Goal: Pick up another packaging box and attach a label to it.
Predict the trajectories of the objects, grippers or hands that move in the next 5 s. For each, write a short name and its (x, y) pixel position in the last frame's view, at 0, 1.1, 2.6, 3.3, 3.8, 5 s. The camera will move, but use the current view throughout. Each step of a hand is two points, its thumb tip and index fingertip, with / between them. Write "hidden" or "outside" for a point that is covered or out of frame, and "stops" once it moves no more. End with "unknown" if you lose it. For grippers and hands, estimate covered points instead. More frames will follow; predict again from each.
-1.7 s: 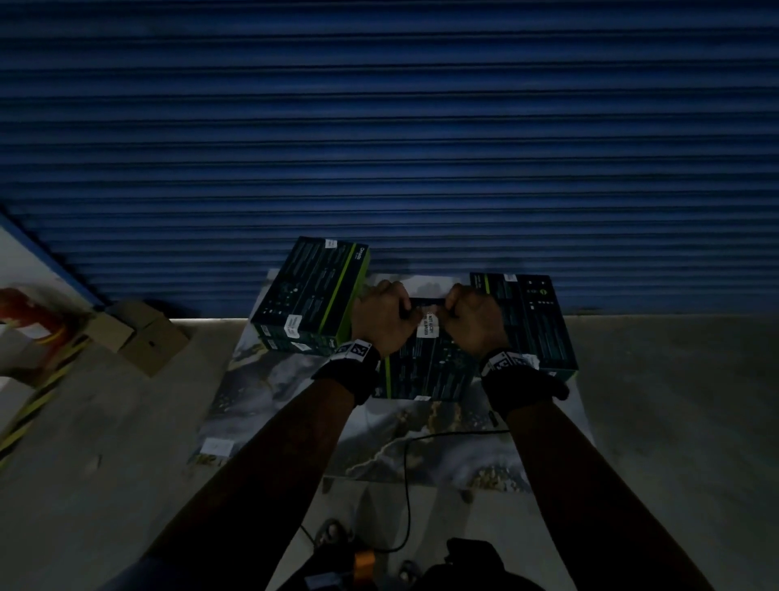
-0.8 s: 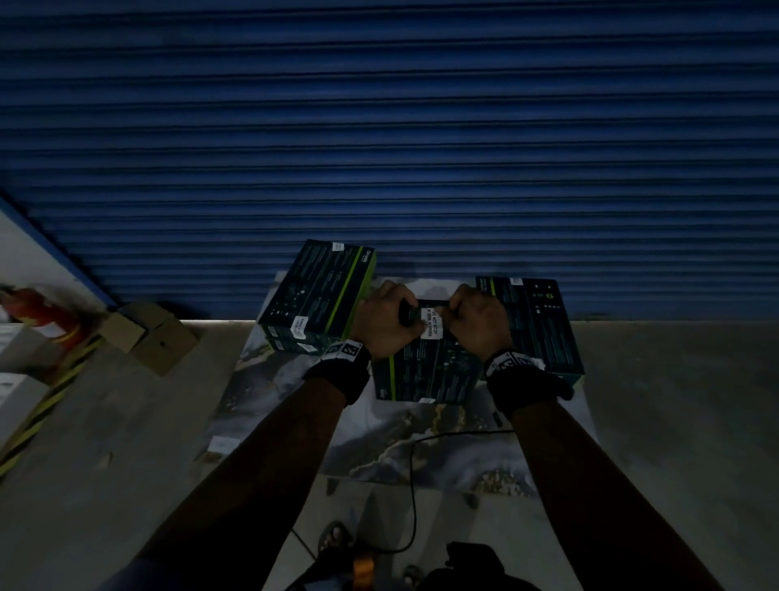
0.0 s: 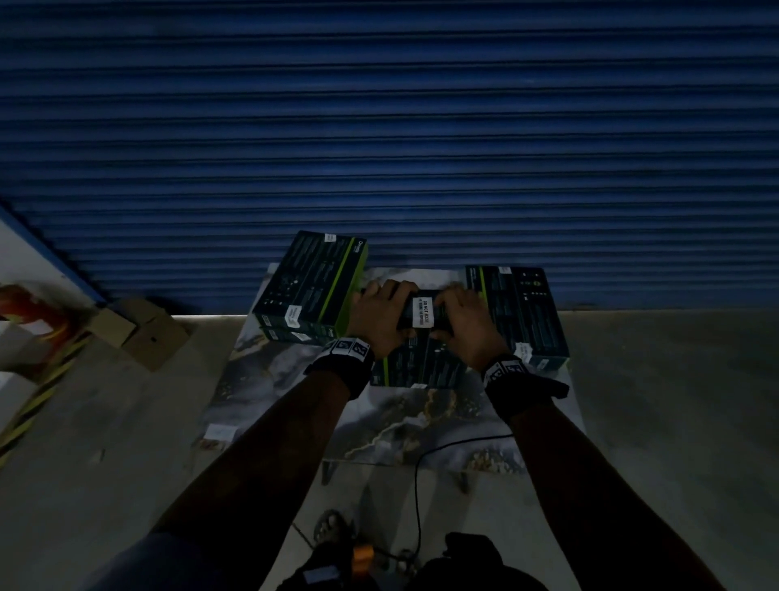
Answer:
dark green access point box: (417, 345) (402, 314) (393, 338) (377, 340) stops
small white printed label: hidden (481, 337) hidden (379, 299) (377, 300) (377, 309)
left hand: (412, 334)/(411, 292) (337, 312)/(337, 296) (381, 312)/(387, 285) (371, 303)/(363, 281) (372, 300)/(372, 284) (374, 305)/(376, 303)
right hand: (435, 337)/(439, 310) (451, 305)/(470, 268) (386, 310)/(396, 268) (391, 316)/(393, 283) (385, 293)/(384, 293) (401, 304)/(391, 281)

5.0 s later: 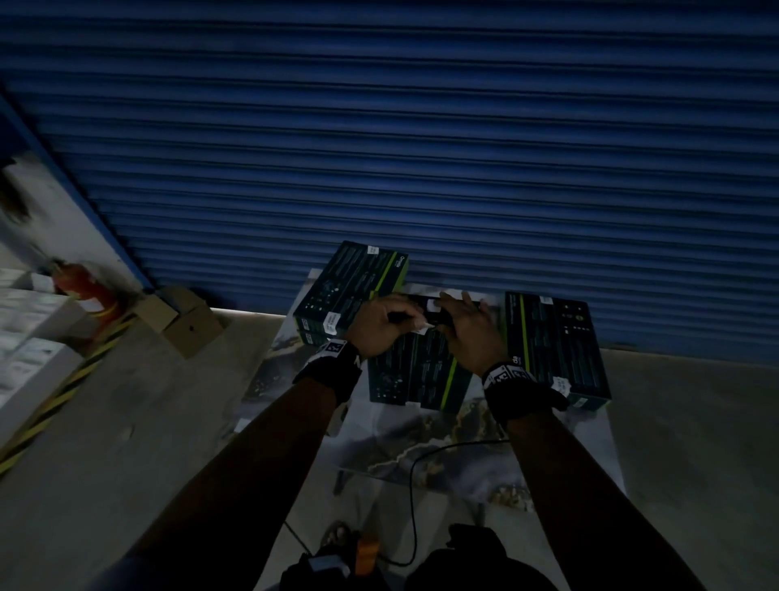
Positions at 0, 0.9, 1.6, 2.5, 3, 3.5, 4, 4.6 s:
left hand: (420, 322)/(422, 320) (414, 321)/(417, 315) (418, 312)/(420, 309) (419, 305)/(422, 302) stops
right hand: (445, 324)/(437, 299) (441, 342)/(438, 306) (427, 341)/(437, 307) (424, 328)/(437, 307) (422, 328)/(439, 307) stops

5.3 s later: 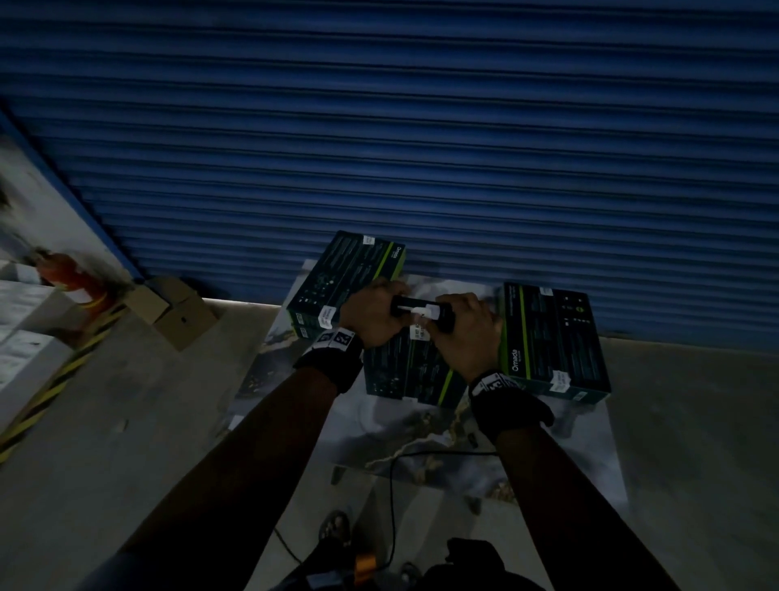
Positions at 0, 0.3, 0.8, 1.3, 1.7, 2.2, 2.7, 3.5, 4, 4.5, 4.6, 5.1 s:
small white printed label: (420, 327) (420, 329) (420, 329) (422, 320) (421, 314) (423, 304) (423, 306) (422, 310) (421, 318) stops
left hand: (419, 315)/(407, 293) (421, 307)/(408, 302) (417, 320)/(407, 297) (421, 332)/(407, 296) (418, 335)/(406, 290) (420, 324)/(407, 282) (424, 311)/(407, 283) (418, 325)/(406, 285) (421, 304)/(411, 288) (416, 305)/(409, 292) stops
right hand: (426, 319)/(437, 305) (433, 310)/(441, 306) (430, 320)/(438, 306) (427, 327)/(440, 301) (429, 326)/(442, 294) (427, 320)/(443, 287) (426, 316)/(443, 288) (430, 327)/(444, 291) (428, 307)/(440, 295) (427, 308)/(441, 300) stops

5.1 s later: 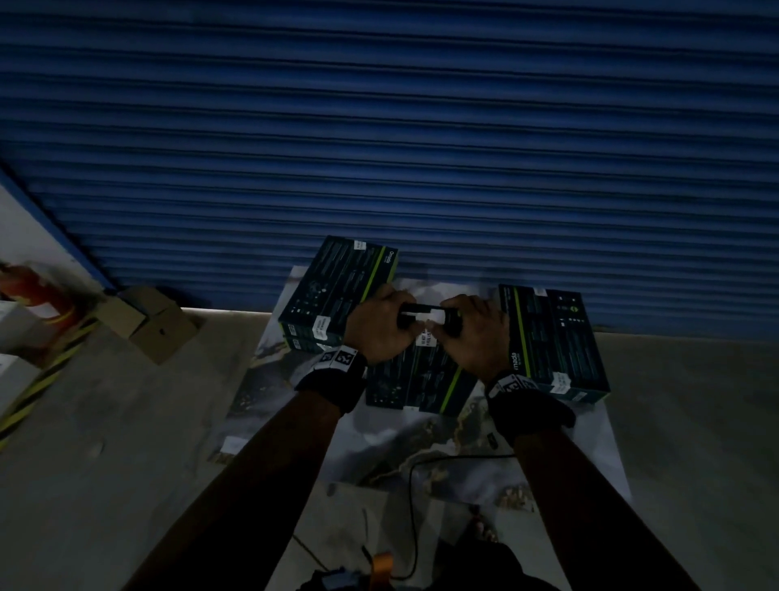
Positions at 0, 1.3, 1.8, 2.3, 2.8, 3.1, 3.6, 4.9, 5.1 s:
dark green access point box: (422, 363) (420, 370) (432, 324) (453, 313) (481, 320) (513, 319) (544, 320) (545, 332) (543, 331)
small white printed label: (427, 333) (425, 339) (445, 335) (469, 363) hidden hidden hidden hidden hidden
left hand: (421, 320)/(412, 305) (401, 329)/(409, 312) (393, 305)/(377, 303) (440, 301)/(415, 297) (455, 333)/(448, 287) (494, 335)/(478, 290) (547, 347)/(524, 295) (561, 351)/(538, 316) (550, 344)/(532, 314)
right hand: (430, 322)/(445, 311) (429, 358)/(445, 318) (451, 352)/(467, 315) (489, 369)/(497, 336) (534, 332)/(540, 331) (540, 351)/(561, 343) (579, 342)/(601, 310) (584, 356)/(604, 337) (580, 352)/(600, 336)

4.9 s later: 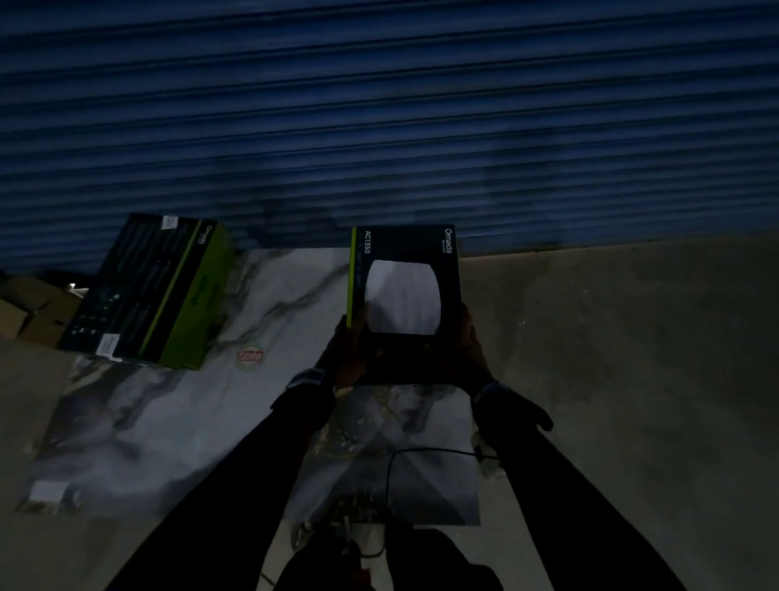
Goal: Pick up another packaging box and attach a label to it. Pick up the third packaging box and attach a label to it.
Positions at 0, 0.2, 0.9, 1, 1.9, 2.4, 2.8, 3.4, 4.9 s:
dark green access point box: (144, 289) (144, 289) (144, 289) (144, 289) (150, 291) (158, 294) (174, 330) (210, 373) (216, 337)
small white printed label: (108, 345) (108, 345) (108, 345) (108, 345) (114, 351) (104, 326) (100, 351) (140, 358) (172, 322)
left hand: (387, 347)/(366, 300) (378, 337)/(362, 297) (295, 343)/(300, 321) (243, 346)/(251, 326) (71, 369)/(67, 348) (19, 383)/(50, 342) (56, 410)/(73, 321) (114, 391)/(135, 344) (143, 322)/(146, 310)
right hand: (428, 340)/(459, 310) (425, 335)/(456, 307) (341, 344)/(357, 314) (291, 348)/(308, 319) (137, 357)/(180, 342) (125, 295)/(185, 280) (73, 294)/(118, 272) (110, 353)/(125, 294) (179, 309)/(167, 309)

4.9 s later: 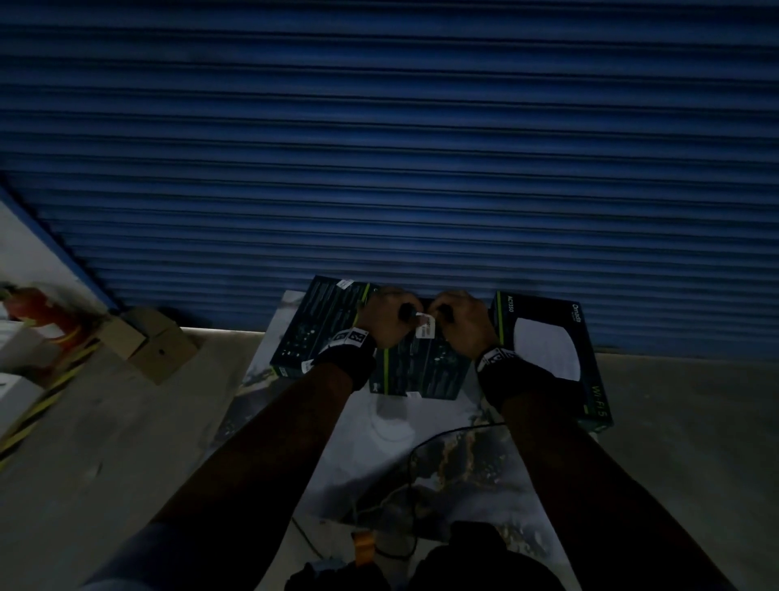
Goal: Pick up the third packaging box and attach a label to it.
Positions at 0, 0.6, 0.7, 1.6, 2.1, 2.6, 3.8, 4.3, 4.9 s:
right hand: (440, 315)/(431, 314) (437, 337)/(431, 311) (440, 333)/(432, 310) (441, 339)/(431, 309) (437, 344)/(433, 310) (435, 339)/(433, 311) (430, 338)/(433, 306) (430, 334)/(435, 306) (439, 327)/(437, 298)

